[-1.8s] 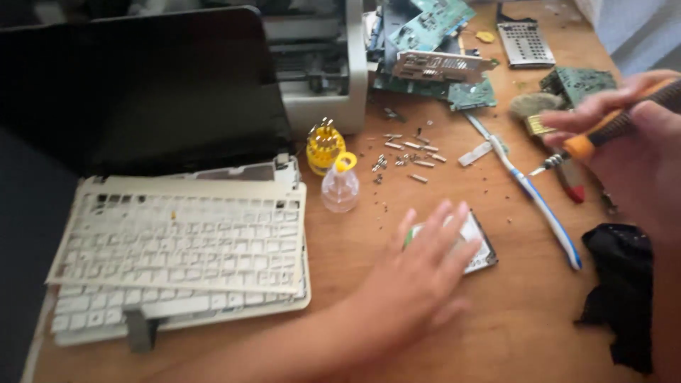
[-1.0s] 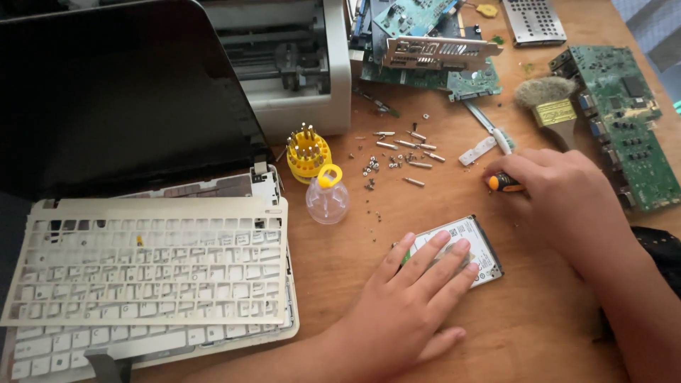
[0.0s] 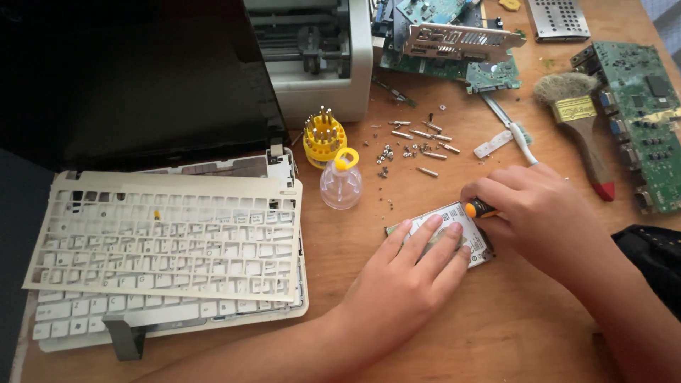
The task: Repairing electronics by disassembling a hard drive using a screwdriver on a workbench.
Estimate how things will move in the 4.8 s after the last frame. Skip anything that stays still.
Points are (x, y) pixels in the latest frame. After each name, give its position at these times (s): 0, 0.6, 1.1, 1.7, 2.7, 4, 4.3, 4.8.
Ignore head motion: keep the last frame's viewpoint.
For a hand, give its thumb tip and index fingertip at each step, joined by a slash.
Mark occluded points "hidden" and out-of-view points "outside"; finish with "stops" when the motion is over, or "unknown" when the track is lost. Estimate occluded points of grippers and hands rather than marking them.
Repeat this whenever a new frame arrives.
orange and black screwdriver: (480, 209) (481, 223) (490, 212) (485, 178) (477, 178) (497, 168) stops
right hand: (472, 217)/(472, 201) (488, 212)/(475, 210) (478, 215)/(476, 203) (463, 198)/(485, 204) (463, 199)/(492, 199) (472, 170)/(515, 142) stops

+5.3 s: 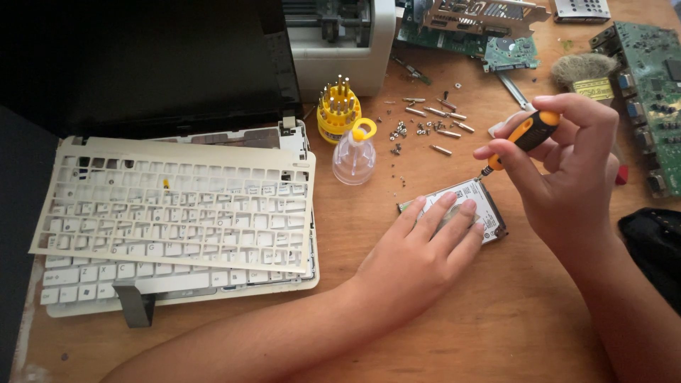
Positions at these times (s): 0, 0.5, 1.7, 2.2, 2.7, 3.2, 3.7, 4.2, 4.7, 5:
orange and black screwdriver: (521, 138) (525, 138) (539, 143) (541, 143) (540, 143) (541, 141) (538, 143) (540, 143) (520, 142) (528, 138)
left hand: (460, 247)/(477, 228) (478, 251)/(483, 211) (479, 183)/(475, 124) (478, 183)/(475, 124) (480, 183)/(476, 123) (470, 183)/(489, 158) (496, 184)/(497, 152) (484, 186)/(492, 147) (484, 183)/(487, 143) (481, 185)/(487, 140)
right hand: (494, 141)/(544, 110) (498, 139)/(549, 110) (512, 139)/(566, 113) (512, 139)/(570, 113) (510, 138)/(567, 112) (509, 140)/(566, 110) (505, 142)/(561, 116) (505, 143)/(564, 114) (502, 179)/(543, 107) (502, 174)/(556, 104)

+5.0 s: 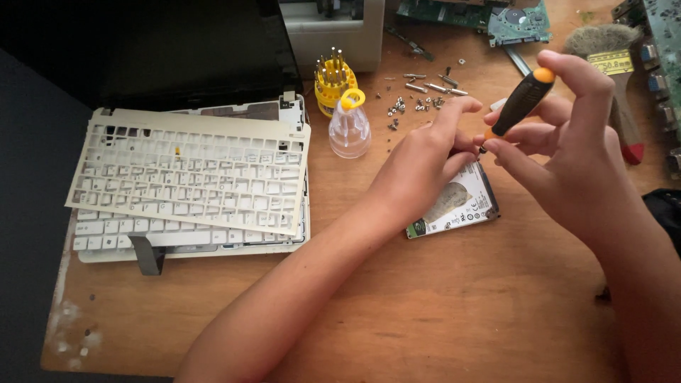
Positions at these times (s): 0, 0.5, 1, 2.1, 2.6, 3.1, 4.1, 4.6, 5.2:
right hand: (490, 146)/(543, 70) (490, 146)/(542, 77) (487, 147)/(538, 79) (487, 147)/(545, 77) (484, 144)/(548, 72) (487, 143)/(552, 70) (512, 118)/(547, 61) stops

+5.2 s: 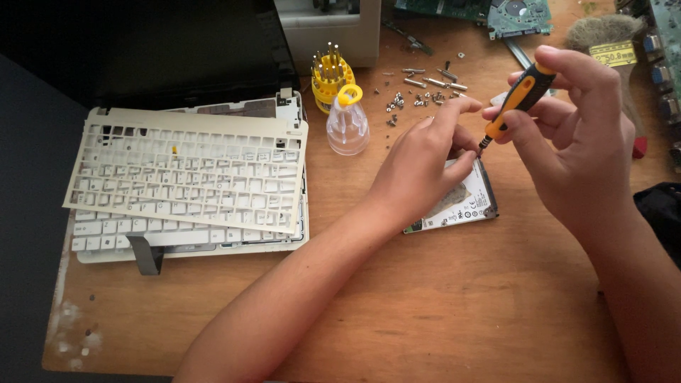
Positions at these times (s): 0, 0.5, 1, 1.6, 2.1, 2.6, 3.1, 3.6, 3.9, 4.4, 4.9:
orange and black screwdriver: (514, 103) (526, 107) (521, 106) (518, 100) (515, 100) (512, 98) (513, 100) (508, 100) (511, 99) (644, 49) outside
left hand: (471, 156)/(481, 113) (470, 157)/(478, 112) (470, 157)/(478, 110) (471, 158)/(479, 110) (471, 159)/(479, 111) (472, 158)/(484, 109) (473, 158)/(480, 110) (475, 158)/(477, 106) (473, 158)/(478, 109) (475, 160)/(487, 109) (529, 127)/(560, 100)
right hand: (509, 115)/(543, 60) (500, 113)/(565, 69) (496, 113)/(555, 64) (524, 108)/(555, 49) (526, 105)/(547, 57) (520, 107)/(541, 41) (528, 99)/(545, 54) (492, 132)/(531, 51) (493, 130)/(538, 52) (610, 61)/(623, 30) outside

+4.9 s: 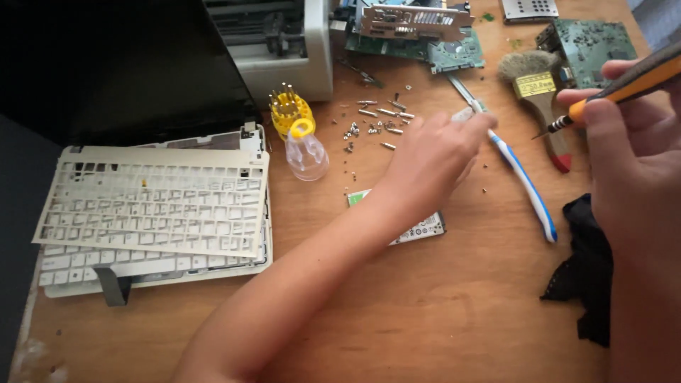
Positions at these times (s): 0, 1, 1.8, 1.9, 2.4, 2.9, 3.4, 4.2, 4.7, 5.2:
orange and black screwdriver: (615, 89) (623, 98) (621, 97) (615, 98) (594, 105) (590, 107) (587, 107) (588, 104) (583, 104) (578, 105)
left hand: (468, 147)/(489, 124) (497, 149)/(495, 161) (502, 141)/(498, 157) (503, 141)/(501, 148) (410, 171)/(405, 170) (415, 178)/(407, 175) (420, 182)/(415, 177) (422, 178)/(419, 175) stops
right hand: (595, 101)/(595, 79) (603, 105)/(606, 79) (598, 107)/(598, 80) (594, 107)/(592, 87) (586, 111)/(594, 83) (585, 109)/(592, 83) (579, 109)/(589, 84) (574, 112)/(575, 84) (571, 111)/(575, 83) (568, 112)/(572, 85)

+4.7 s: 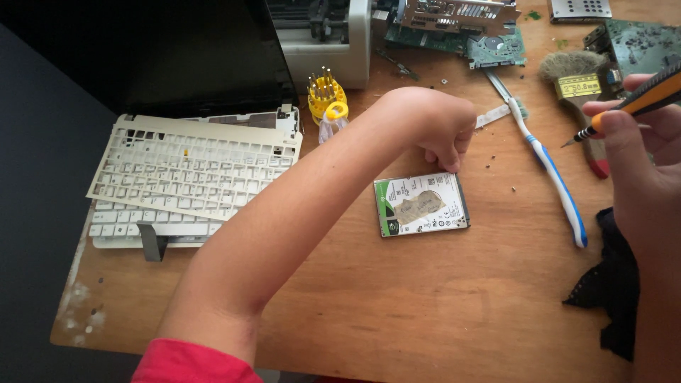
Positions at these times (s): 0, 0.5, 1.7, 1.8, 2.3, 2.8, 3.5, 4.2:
orange and black screwdriver: (630, 105) (625, 106) (489, 131) (491, 131) (486, 134) (483, 135) (486, 129) (476, 124)
left hand: (449, 172)/(447, 167) (450, 170)/(447, 168) (434, 183)/(451, 128) (437, 183)/(450, 126) (438, 182)/(451, 127) (443, 173)/(452, 122) (452, 171)/(453, 120) (451, 173)/(452, 122)
right hand: (616, 112)/(623, 84) (612, 113)/(619, 86) (470, 153)/(518, 104) (471, 154)/(519, 103) (468, 156)/(513, 106) (465, 155)/(507, 111) (467, 153)/(511, 101) (481, 140)/(500, 85)

